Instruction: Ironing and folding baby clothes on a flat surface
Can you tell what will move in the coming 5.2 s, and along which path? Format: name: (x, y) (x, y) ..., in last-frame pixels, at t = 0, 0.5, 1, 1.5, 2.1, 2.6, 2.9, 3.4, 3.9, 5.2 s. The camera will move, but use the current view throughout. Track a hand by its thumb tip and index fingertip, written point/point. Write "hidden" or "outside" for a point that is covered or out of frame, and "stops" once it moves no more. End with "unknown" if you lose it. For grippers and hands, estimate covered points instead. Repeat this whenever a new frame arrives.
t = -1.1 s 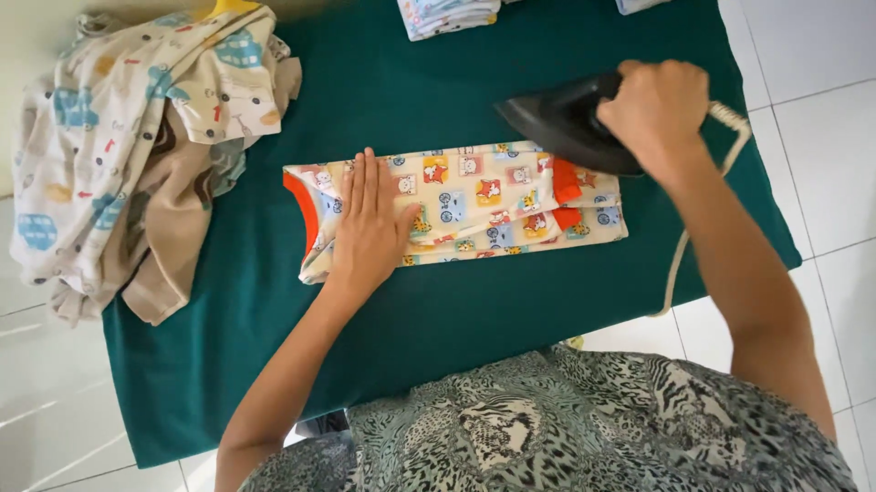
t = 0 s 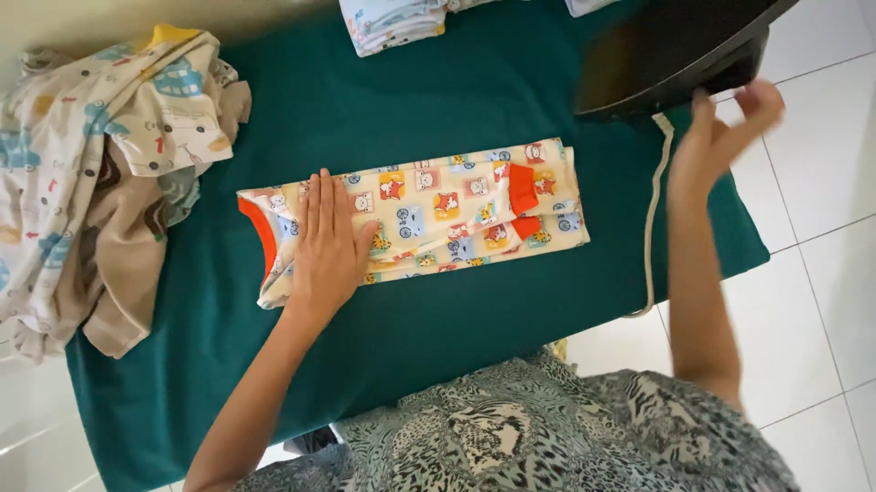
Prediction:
cream baby shirt with orange collar: (418, 219) (418, 219) (374, 231) (380, 230) (383, 227) (312, 229) (321, 223) (321, 219) (333, 226) (420, 231)
left hand: (375, 223)/(338, 181) (503, 259)/(497, 206) (423, 206)/(408, 188) (412, 216)/(376, 175) (387, 210)/(371, 176) (297, 227)/(288, 203) (300, 225)/(310, 209) (312, 216)/(277, 174) (317, 216)/(276, 176) (379, 246)/(395, 216)
right hand: (693, 104)/(724, 81) (548, 204)/(571, 199) (436, 248)/(437, 223) (416, 226)/(420, 181) (449, 222)/(485, 173) (307, 252)/(295, 195) (304, 300)/(278, 190) (322, 294)/(286, 198) (343, 233)/(339, 202) (444, 176)/(441, 152)

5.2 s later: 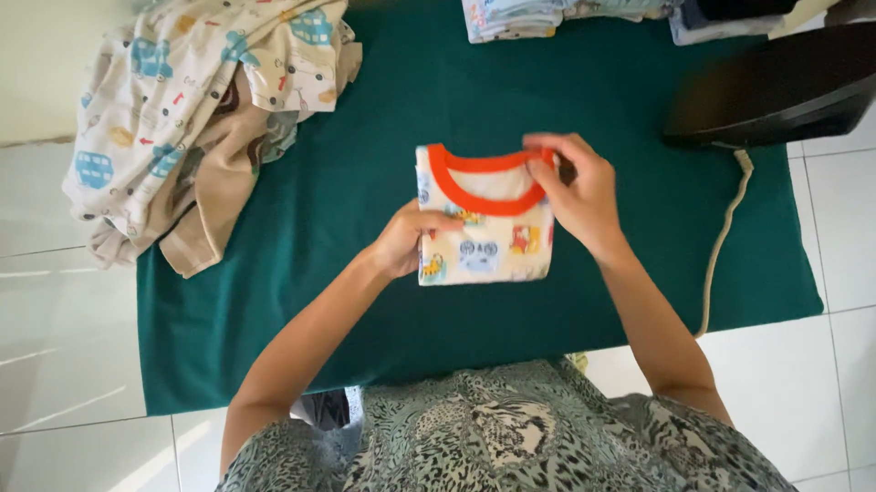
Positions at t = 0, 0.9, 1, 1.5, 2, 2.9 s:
cream baby shirt with orange collar: (485, 219) outside outside outside outside outside
left hand: (455, 221)/(473, 197) outside outside outside outside (216, 6)/outside
right hand: (532, 167)/(530, 144) outside outside outside unknown

